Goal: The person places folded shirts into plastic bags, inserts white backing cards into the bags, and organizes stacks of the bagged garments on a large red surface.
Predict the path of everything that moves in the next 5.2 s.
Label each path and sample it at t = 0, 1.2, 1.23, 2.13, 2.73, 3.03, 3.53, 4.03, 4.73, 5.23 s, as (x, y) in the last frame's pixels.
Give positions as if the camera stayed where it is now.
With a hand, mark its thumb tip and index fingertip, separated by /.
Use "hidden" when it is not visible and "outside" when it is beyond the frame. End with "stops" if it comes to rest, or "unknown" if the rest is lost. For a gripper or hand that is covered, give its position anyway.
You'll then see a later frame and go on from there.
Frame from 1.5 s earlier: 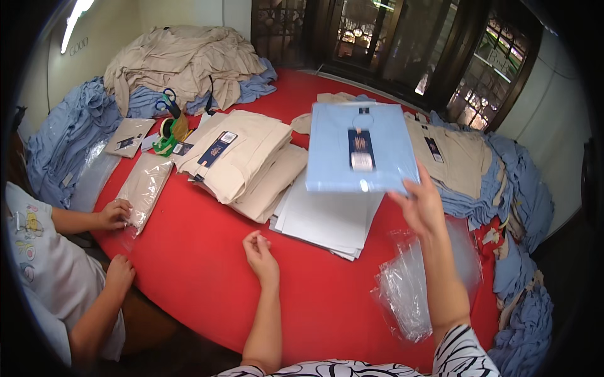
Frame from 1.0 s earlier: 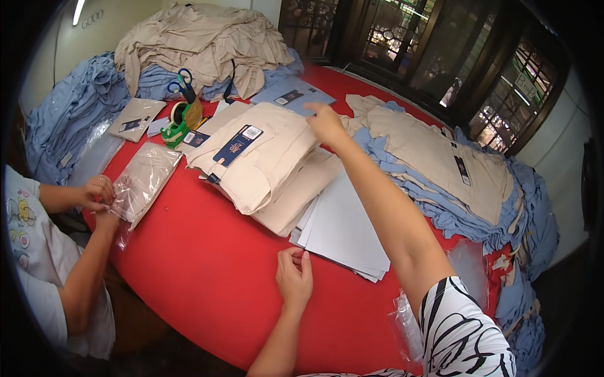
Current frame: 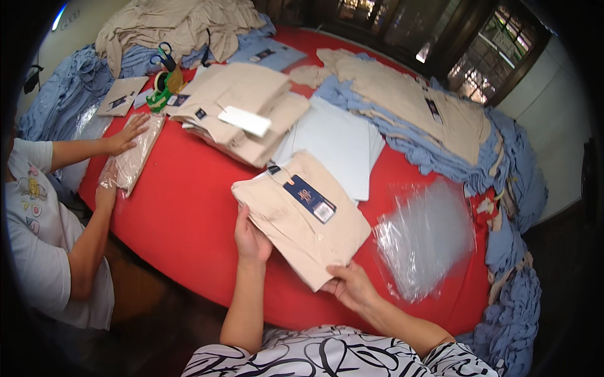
folded beige shirt with tag: (302, 219) (308, 265) (309, 266) (314, 271) stops
clear plastic bag: hidden hidden hidden hidden hidden hidden hidden hidden (410, 288) (307, 303)
left hand: (246, 206)/(253, 188) (307, 264)/(298, 245) (308, 267)/(299, 249) (310, 254)/(310, 239) (399, 265)/(410, 249) (426, 266)/(433, 249) (391, 293)/(379, 270) (426, 264)/(421, 243) (379, 280)/(376, 267) (262, 314)/(261, 302)
right hand: (329, 265)/(325, 254) (337, 268)/(336, 259) (347, 266)/(345, 257) (317, 228)/(313, 222) (431, 241)/(429, 242) (438, 246)/(439, 244) (437, 218)/(437, 203) (430, 225)/(435, 217) (451, 223)/(445, 208) (415, 226)/(423, 205)

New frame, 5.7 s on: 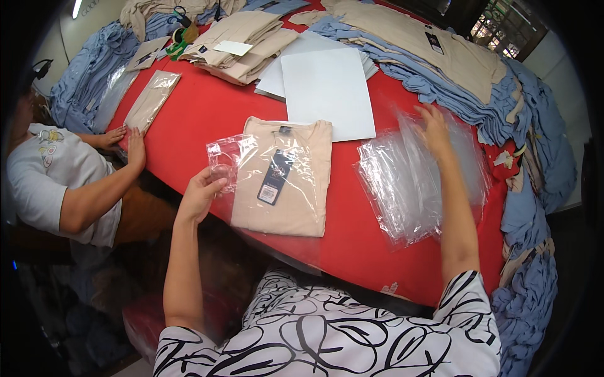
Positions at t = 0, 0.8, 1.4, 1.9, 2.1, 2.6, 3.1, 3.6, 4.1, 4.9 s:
clear plastic bag: (267, 193) (302, 239) (375, 237) (388, 262) (395, 241) (358, 232) (310, 257) (271, 267) (264, 247) (280, 224)
stack of clear plastic bags: (422, 179) (424, 179) (412, 180) (419, 180) (444, 182) stops
left hand: (223, 180)/(227, 170) (279, 239)/(288, 242) (384, 222)/(380, 218) (414, 245)/(411, 251) (412, 172)/(412, 175) (352, 169)/(359, 171) (300, 211)/(305, 210) (238, 267)/(233, 262) (230, 219)/(231, 220) (245, 199)/(256, 177)
right hand: (409, 129)/(413, 111) (402, 168)/(400, 152) (421, 155)/(418, 122) (449, 167)/(454, 156) (474, 177)/(480, 178) (416, 182)/(422, 164) (347, 262)/(347, 247) (329, 263)/(328, 264) (309, 241)/(312, 237) (333, 205)/(337, 204)

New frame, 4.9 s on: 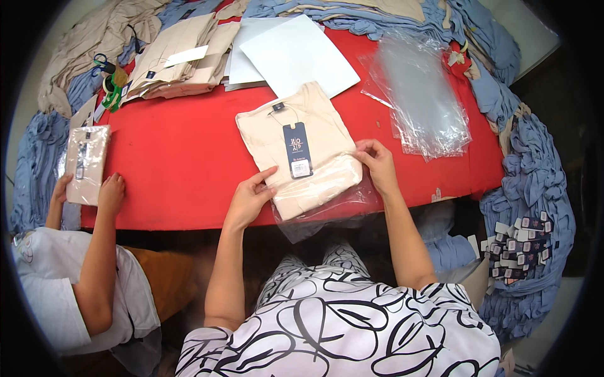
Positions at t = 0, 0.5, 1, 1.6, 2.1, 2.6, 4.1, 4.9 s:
folded beige shirt with tag: (300, 151) (301, 152) (302, 151) (294, 159) (258, 182) (267, 198) (316, 134) (327, 133)
clear plastic bag: (321, 196) (314, 189) (306, 170) (294, 160) (256, 183) (274, 198) (319, 148) (329, 145)
left hand: (275, 194)/(271, 168) (264, 164)/(268, 153) (256, 137)/(253, 136) (273, 86)/(261, 85) (327, 170)/(323, 162) (304, 199)/(298, 176) (293, 204)/(306, 182) (306, 202)/(322, 182)
right hand: (356, 154)/(358, 151) (348, 141)/(350, 137) (335, 119)/(336, 116) (341, 106)/(340, 103) (333, 164)/(325, 165) (321, 192)/(314, 185) (325, 146)/(332, 119) (317, 213)/(320, 201)

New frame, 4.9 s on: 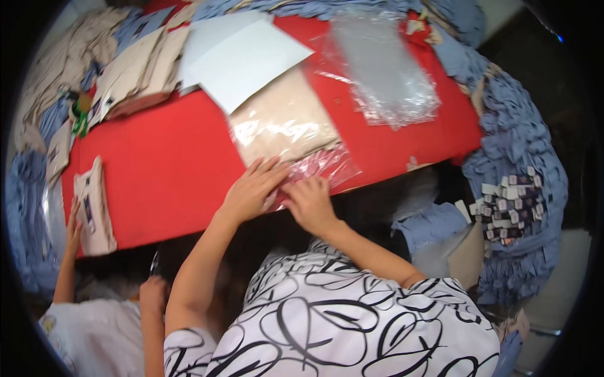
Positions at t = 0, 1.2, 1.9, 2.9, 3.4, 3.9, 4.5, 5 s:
folded beige shirt with tag: (281, 118) (282, 119) (286, 122) (292, 119) (291, 120) (291, 119) (294, 128) (287, 131)
clear plastic bag: hidden hidden hidden hidden hidden hidden (327, 197) (425, 58)
left hand: (274, 192)/(286, 169) (284, 194)/(307, 172) (292, 196)/(309, 176) (295, 192)/(310, 176) (291, 192)/(310, 177) (290, 190)/(309, 175) (290, 208)/(310, 191) (267, 173)/(262, 175)
right hand: (287, 201)/(288, 189) (334, 195)/(324, 184) (346, 190)/(342, 182) (369, 205)/(369, 201) (391, 189)/(390, 186) (376, 186)/(377, 182) (380, 166)/(379, 162) (337, 117)/(336, 119)

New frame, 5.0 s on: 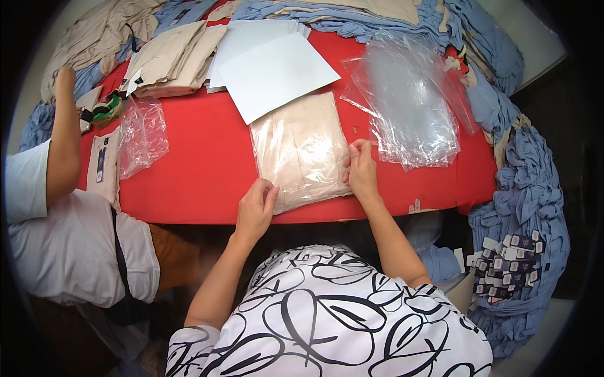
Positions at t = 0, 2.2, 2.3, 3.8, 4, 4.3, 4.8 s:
folded beige shirt with tag: (300, 151) (305, 152) (303, 152) outside outside (199, 13) (204, 13)
clear plastic bag: (300, 151) (305, 152) (302, 152) outside outside (199, 13) (204, 13)
clear plastic bag: (457, 99) (457, 99) (457, 99) (457, 99) (457, 99) (457, 99) (443, 91)
left hand: (272, 187)/(268, 187) (286, 218)/(288, 190) (287, 219)/(287, 189) outside outside (215, 26)/(207, 30) (272, 13)/(267, 14)
right hand: (352, 147)/(351, 148) (300, 198)/(303, 175) (306, 190)/(313, 165) unknown

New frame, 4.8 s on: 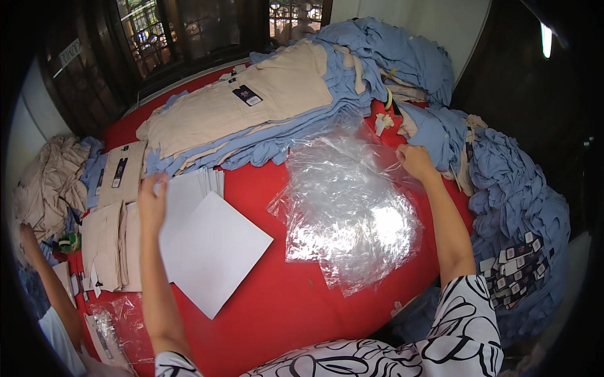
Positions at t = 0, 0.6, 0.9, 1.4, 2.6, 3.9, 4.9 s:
stack of clear plastic bags: (344, 207) (349, 208) (354, 204) (343, 204) (350, 196) stops
stack of white backing cards: (206, 236) (206, 236) (206, 236) (206, 236) (186, 227) (261, 256) (212, 250)
left hand: (175, 185)/(172, 181) (312, 209)/(290, 207) (314, 211)/(297, 199) (317, 205)/(308, 199) (163, 257)/(151, 263) (241, 280)/(219, 274) (200, 303)/(185, 289)
right hand: (403, 161)/(400, 157) (385, 189)/(401, 167) (387, 190)/(391, 178) (375, 186)/(374, 169) (208, 218)/(219, 203) (287, 234)/(289, 213) (258, 250)/(249, 196)

